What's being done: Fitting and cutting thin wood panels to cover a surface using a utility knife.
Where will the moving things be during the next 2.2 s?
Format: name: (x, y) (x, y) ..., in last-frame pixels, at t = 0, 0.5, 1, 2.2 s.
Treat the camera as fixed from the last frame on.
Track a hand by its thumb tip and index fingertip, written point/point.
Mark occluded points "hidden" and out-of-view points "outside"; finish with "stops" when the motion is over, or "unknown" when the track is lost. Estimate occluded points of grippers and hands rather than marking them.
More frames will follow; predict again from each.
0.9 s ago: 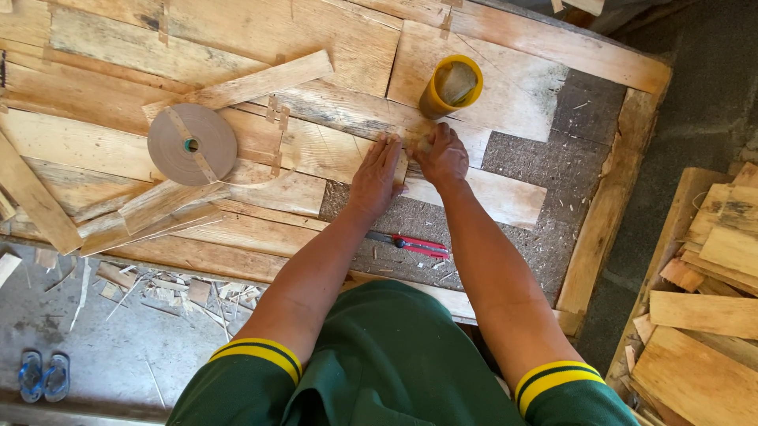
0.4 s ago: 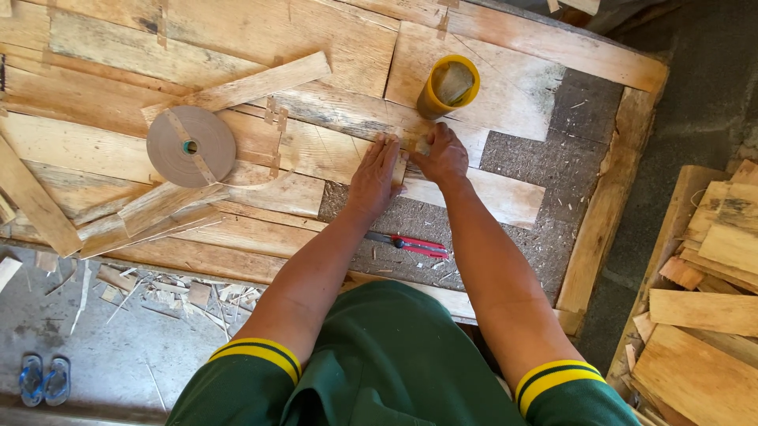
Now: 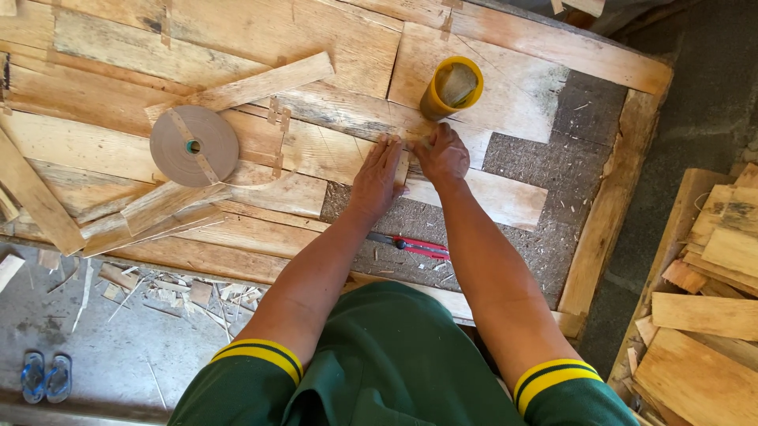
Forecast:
small strip of brown paper tape: (415, 140) (416, 144) (416, 143) (425, 151)
right hand: (411, 144)/(435, 139) (408, 159)/(435, 139) (414, 153)/(435, 141) (435, 159)/(438, 148)

